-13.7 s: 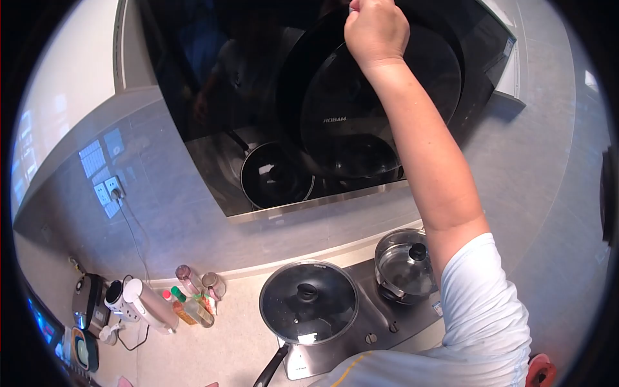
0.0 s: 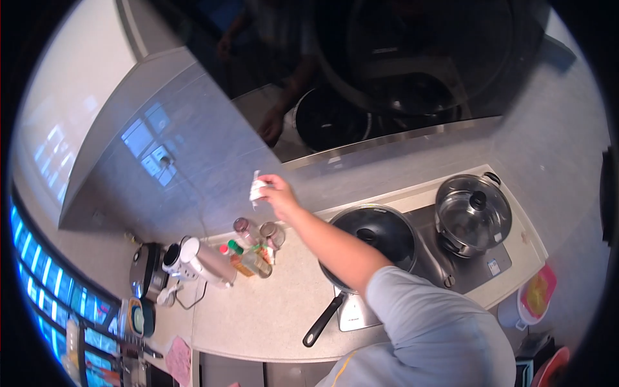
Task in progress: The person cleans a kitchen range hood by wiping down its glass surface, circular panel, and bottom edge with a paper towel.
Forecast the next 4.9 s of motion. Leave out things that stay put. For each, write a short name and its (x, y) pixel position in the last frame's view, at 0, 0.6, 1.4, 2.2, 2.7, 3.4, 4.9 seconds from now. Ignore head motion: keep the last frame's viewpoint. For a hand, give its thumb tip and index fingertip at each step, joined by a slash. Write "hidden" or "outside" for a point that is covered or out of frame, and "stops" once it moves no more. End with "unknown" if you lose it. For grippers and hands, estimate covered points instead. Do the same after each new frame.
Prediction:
white paper towel: hidden (367, 257) (405, 250) (415, 269) (434, 235) (396, 255) (325, 273)

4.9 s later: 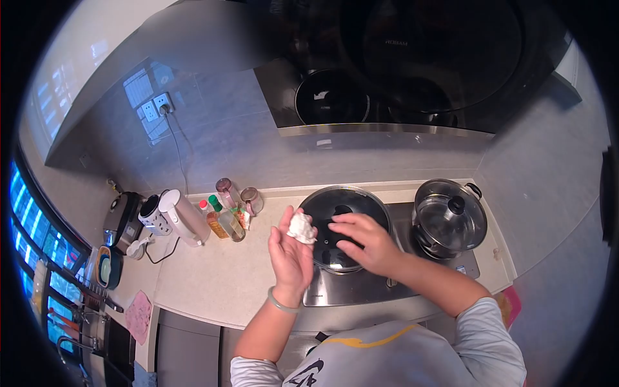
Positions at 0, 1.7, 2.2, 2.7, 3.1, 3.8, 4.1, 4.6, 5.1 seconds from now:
white paper towel: (302, 228) (395, 131) (468, 136) (499, 148) (491, 154) (466, 141) (423, 139) (332, 138) (275, 141)
right hand: (339, 250)/(331, 232) (401, 146)/(400, 144) (470, 150)/(468, 146) (500, 152)/(500, 148) (495, 157)/(494, 152) (466, 139)/(467, 137) (423, 135)/(425, 130) (333, 135)/(335, 130) (277, 142)/(277, 138)

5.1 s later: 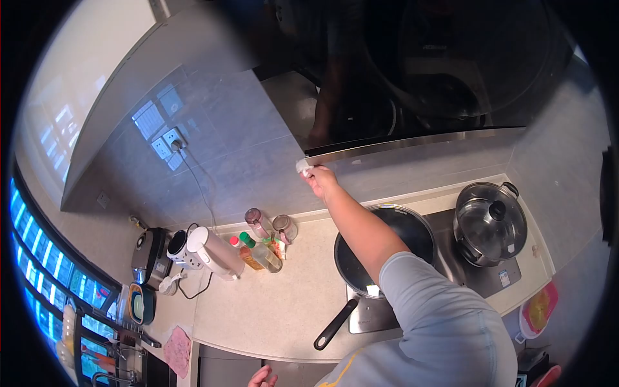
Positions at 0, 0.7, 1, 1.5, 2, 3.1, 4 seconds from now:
white paper towel: (304, 167) (415, 155) (466, 143) (467, 144) (475, 169) (476, 205) (472, 205)
left hand: (264, 382)/(266, 372) (294, 299)/(289, 274) (338, 181)/(311, 170) (341, 168)/(316, 156) (460, 179)/(453, 169) (477, 205)/(474, 186) (455, 183)/(453, 181)
right hand: (306, 168)/(305, 163) (420, 157)/(424, 146) (467, 146)/(473, 136) (470, 147)/(472, 138) (482, 172)/(478, 167) (483, 205)/(479, 197) (487, 206)/(480, 201)

